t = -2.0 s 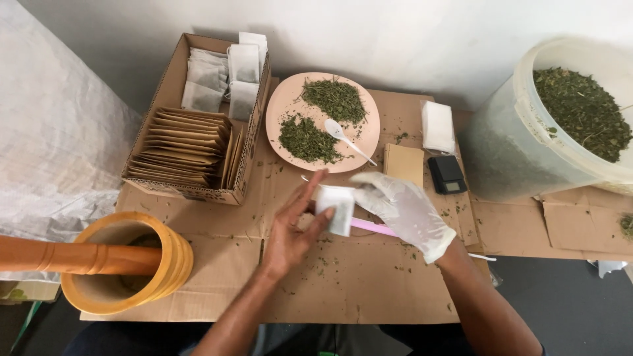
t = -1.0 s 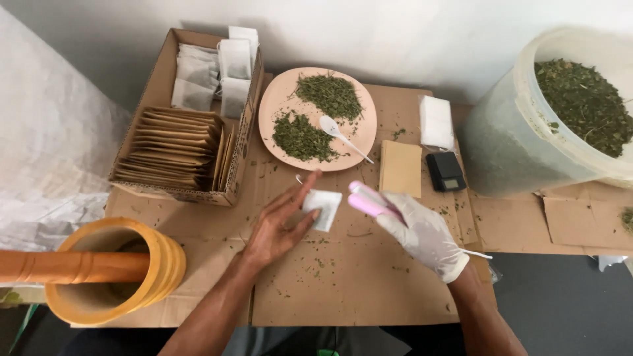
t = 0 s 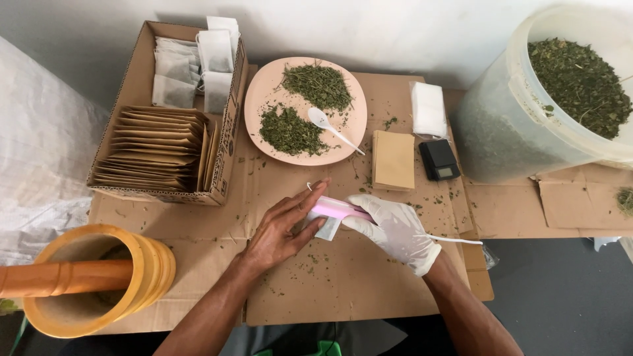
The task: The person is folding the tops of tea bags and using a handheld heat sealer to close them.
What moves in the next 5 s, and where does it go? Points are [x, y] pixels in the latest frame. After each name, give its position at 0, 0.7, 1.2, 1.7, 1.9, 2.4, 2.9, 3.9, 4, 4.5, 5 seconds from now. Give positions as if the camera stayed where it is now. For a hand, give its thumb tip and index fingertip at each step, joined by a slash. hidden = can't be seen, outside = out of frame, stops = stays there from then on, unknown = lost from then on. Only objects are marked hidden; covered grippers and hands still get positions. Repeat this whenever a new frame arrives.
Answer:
left hand: [322, 221]/[327, 185] [323, 223]/[322, 180] [324, 223]/[322, 179] [326, 226]/[321, 180] [325, 224]/[320, 179] [326, 224]/[321, 180] [326, 224]/[321, 180] [324, 222]/[318, 177] stops
right hand: [347, 221]/[350, 199] [348, 224]/[352, 203] [344, 221]/[345, 211] [345, 216]/[342, 219] [343, 218]/[341, 224] [340, 214]/[344, 230] [343, 214]/[344, 230] [342, 218]/[344, 210] [343, 220]/[347, 205] stops

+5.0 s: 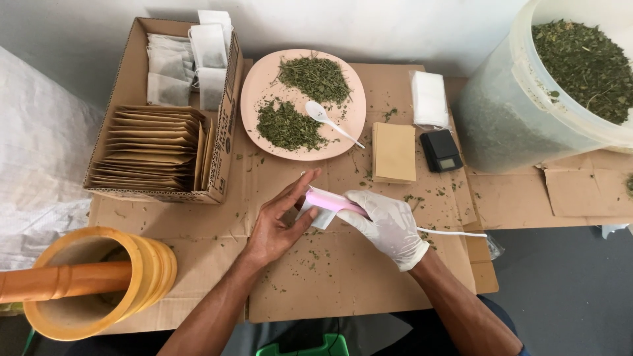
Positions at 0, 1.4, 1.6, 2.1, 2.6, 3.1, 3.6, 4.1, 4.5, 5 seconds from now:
white filled tea bag: [318, 212] [319, 215] [319, 209] [311, 182] [308, 179] [306, 179] [307, 179] [306, 180] [306, 182] [298, 168]
pink handheld heat sealer: [340, 205] [342, 204] [339, 199] [329, 175] [326, 174] [316, 173] [317, 172] [316, 172] [313, 176] [349, 192]
left hand: [318, 212]/[313, 170] [317, 212]/[314, 172] [315, 205]/[310, 167] [308, 175]/[304, 138] [306, 172]/[301, 134] [306, 172]/[300, 134] [305, 173]/[300, 133] [306, 173]/[300, 134] [306, 173]/[300, 134] [290, 167]/[279, 127]
right hand: [344, 217]/[348, 196] [342, 212]/[343, 205] [341, 202]/[342, 197] [332, 180]/[337, 164] [331, 177]/[337, 160] [330, 178]/[337, 161] [330, 178]/[337, 162] [330, 179]/[337, 163] [330, 180]/[337, 164] [359, 188]/[367, 158]

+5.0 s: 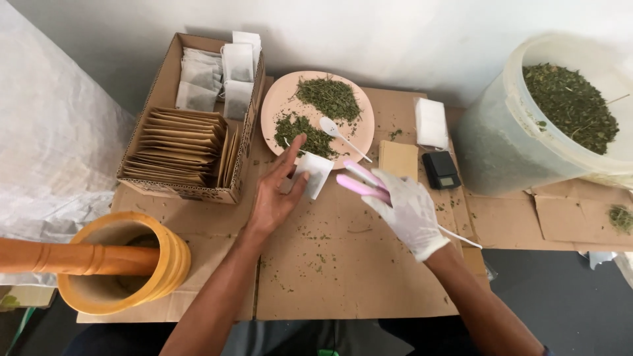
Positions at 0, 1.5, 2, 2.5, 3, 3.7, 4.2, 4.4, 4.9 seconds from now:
white filled tea bag: [314, 174] [294, 187] [297, 186] [325, 195] [357, 203] [352, 203] [371, 191] [356, 204] [342, 225]
pink handheld heat sealer: [370, 186] [388, 202] stops
kraft paper sachet: [399, 160] [399, 160] [399, 160] [407, 151] [335, 230] [334, 229] [332, 211] [336, 211] [339, 211]
left hand: [305, 174]/[300, 137] [285, 187]/[279, 146] [288, 186]/[282, 147] [315, 198]/[313, 157] [355, 205]/[357, 160] [348, 209]/[352, 161] [328, 200]/[301, 132] [332, 202]/[316, 135] [332, 209]/[333, 147]
right hand: [365, 198]/[373, 172] [400, 170]/[407, 163] [400, 199]/[401, 183] [425, 151]/[429, 148] [365, 188]/[359, 185] [363, 199]/[358, 192] [408, 203]/[376, 186] [360, 204]/[346, 201] [340, 211]/[338, 206]

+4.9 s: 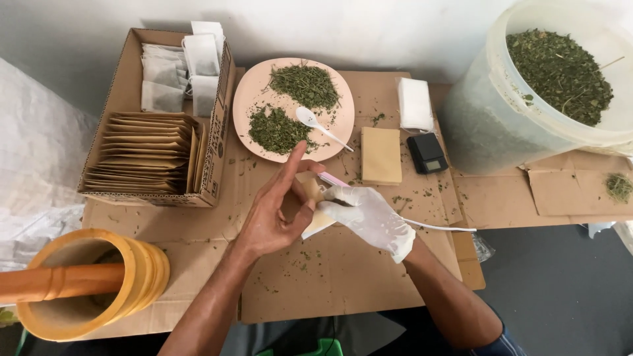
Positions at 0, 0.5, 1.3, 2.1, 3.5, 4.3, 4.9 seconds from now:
white filled tea bag: [320, 222] [334, 218] [341, 204] hidden hidden [362, 192] [338, 189]
kraft paper sachet: [315, 208] [323, 210] [320, 218] [325, 216] [323, 230] [311, 212] [309, 210]
left hand: [307, 206]/[300, 142] [323, 231]/[330, 187] [323, 237]/[341, 188] [305, 231]/[328, 180] [319, 254]/[333, 200] [321, 238]/[302, 190] [323, 239]/[299, 184]
right hand: [317, 207]/[316, 201] [318, 208]/[325, 210] [328, 211]/[329, 206] [334, 212]/[324, 209] [335, 224]/[325, 208] [378, 173]/[374, 181] [334, 193]/[332, 176]

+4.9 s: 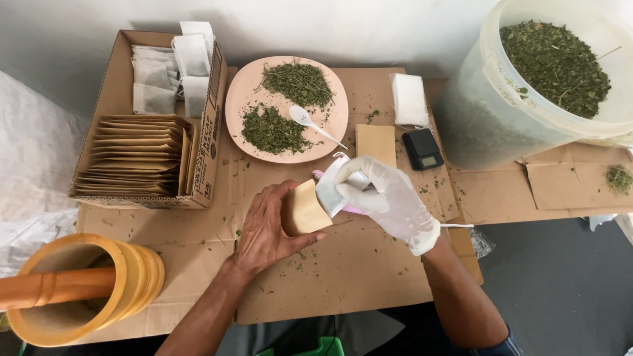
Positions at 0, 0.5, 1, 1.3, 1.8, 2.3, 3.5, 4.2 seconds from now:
white filled tea bag: [333, 187] [333, 182] [325, 184] [321, 187] [313, 198] hidden hidden hidden
left hand: [320, 238]/[295, 182] [320, 231]/[290, 178] [314, 220]/[284, 175] [312, 216]/[288, 172] [315, 215]/[292, 172] [313, 213]/[298, 185] [275, 197]/[269, 189] [285, 206]/[289, 193]
right hand: [329, 192]/[326, 175] [328, 189]/[345, 134] [320, 194]/[323, 186] [315, 196]/[319, 198] [305, 210]/[302, 202] [301, 223]/[312, 217] [318, 211]/[308, 193] [315, 209]/[300, 195]

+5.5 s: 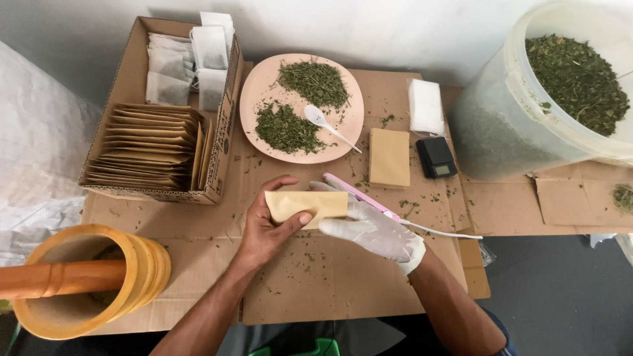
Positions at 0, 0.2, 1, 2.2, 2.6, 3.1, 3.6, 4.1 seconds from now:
kraft paper sachet: [307, 208] [316, 200] [313, 208] [306, 201] [317, 233] stops
left hand: [311, 216]/[296, 179] [292, 204]/[295, 197] [289, 210]/[285, 234] [297, 213]/[299, 197] [317, 220]/[321, 209] [311, 211]/[311, 199] [312, 212]/[313, 208] [311, 211]/[313, 204]
right hand: [321, 230]/[308, 205] [331, 215]/[320, 191] [329, 224]/[316, 199] [324, 208]/[334, 204] [327, 226]/[335, 215] [330, 209]/[330, 208] [321, 210]/[326, 211] [323, 213]/[324, 211]

